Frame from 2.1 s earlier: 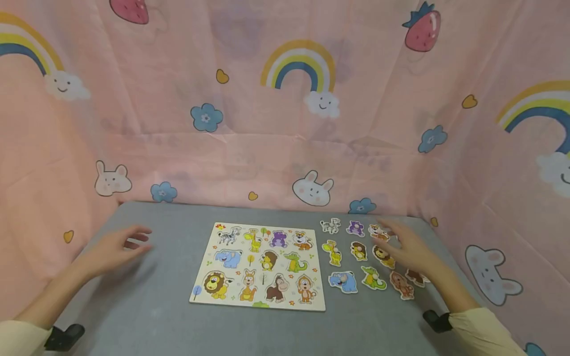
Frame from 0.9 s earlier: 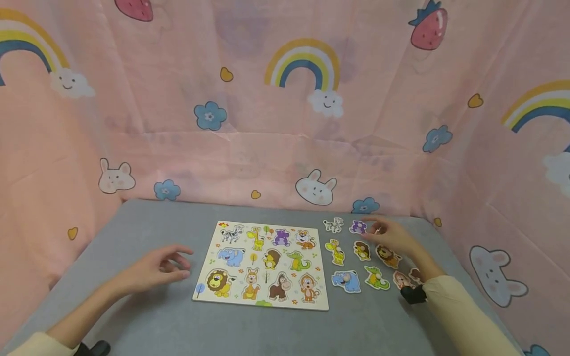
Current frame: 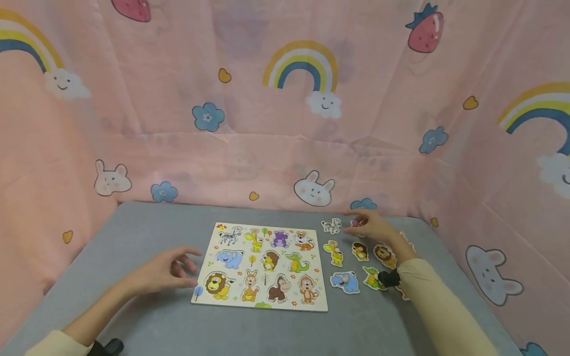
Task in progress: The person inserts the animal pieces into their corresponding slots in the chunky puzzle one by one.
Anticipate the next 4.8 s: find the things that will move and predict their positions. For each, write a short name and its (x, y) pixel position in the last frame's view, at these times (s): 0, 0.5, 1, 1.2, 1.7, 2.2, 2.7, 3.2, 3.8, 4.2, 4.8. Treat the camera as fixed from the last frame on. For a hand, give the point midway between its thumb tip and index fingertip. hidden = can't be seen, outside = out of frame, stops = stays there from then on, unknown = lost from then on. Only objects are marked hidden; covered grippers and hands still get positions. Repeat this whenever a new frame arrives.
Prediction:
zebra puzzle piece: (331, 226) (331, 226) (331, 226) (331, 226) (329, 227) (330, 227) (334, 224) (318, 225) (295, 228) (281, 227) (262, 233)
right hand: (351, 222) (345, 222) (343, 223) (341, 223) (340, 225) (340, 224) (344, 223) (329, 225) (307, 228) (293, 227) (273, 231)

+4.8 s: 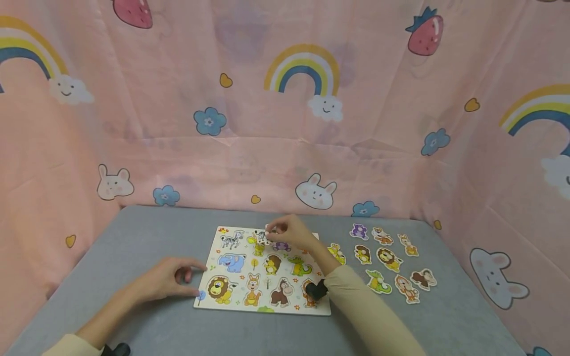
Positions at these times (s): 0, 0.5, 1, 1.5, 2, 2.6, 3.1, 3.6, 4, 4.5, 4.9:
zebra puzzle piece: (264, 236) (249, 236) (239, 238) (232, 239) stops
right hand: (275, 234) (261, 235) (251, 235) (244, 236) (240, 238) stops

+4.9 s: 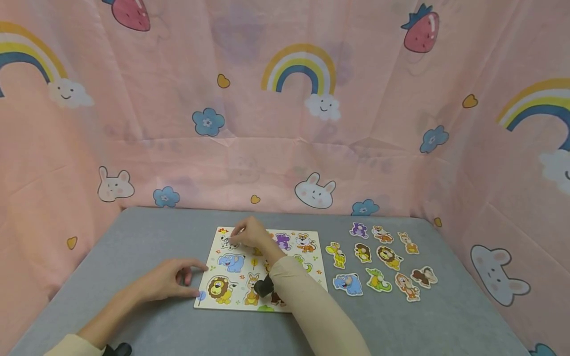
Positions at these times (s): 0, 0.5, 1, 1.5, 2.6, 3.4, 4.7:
right hand: (239, 238) (239, 239) (239, 233) (271, 222) (330, 226) (350, 245) (346, 253)

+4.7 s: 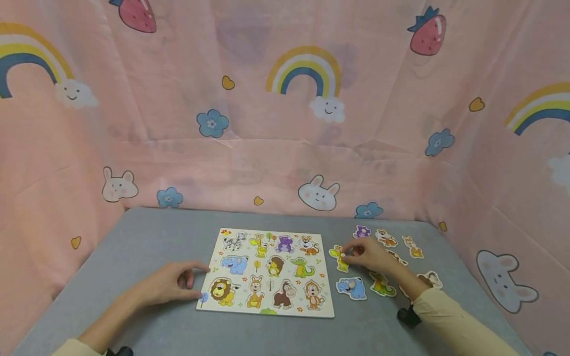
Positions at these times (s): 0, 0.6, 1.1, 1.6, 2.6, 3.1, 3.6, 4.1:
yellow giraffe puzzle piece: (339, 258) (339, 252) (327, 243) (308, 239) (273, 240) (264, 240) (260, 243) (260, 246)
right hand: (349, 256) (349, 251) (338, 241) (319, 238) (282, 236) (274, 236) (271, 239) (269, 241)

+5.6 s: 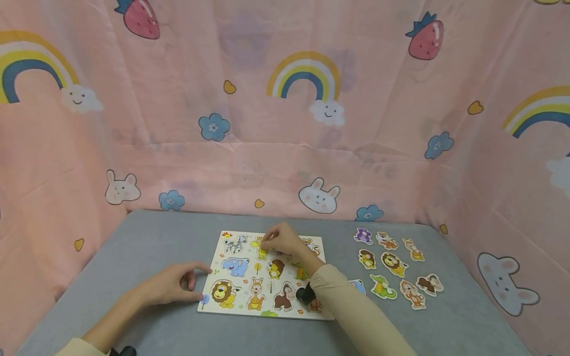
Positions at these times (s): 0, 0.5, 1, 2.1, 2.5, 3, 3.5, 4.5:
right hand: (270, 244) (276, 236) (311, 222) (376, 232) stops

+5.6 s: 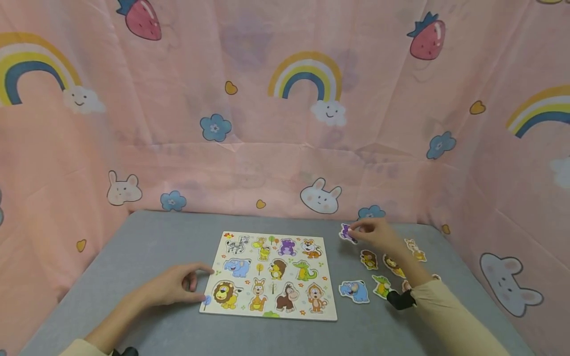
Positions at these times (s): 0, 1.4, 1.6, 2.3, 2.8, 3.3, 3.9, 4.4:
purple hippo puzzle piece: (347, 232) (293, 241) (291, 242) (287, 243) stops
right hand: (356, 232) (302, 239) (299, 240) (296, 241) stops

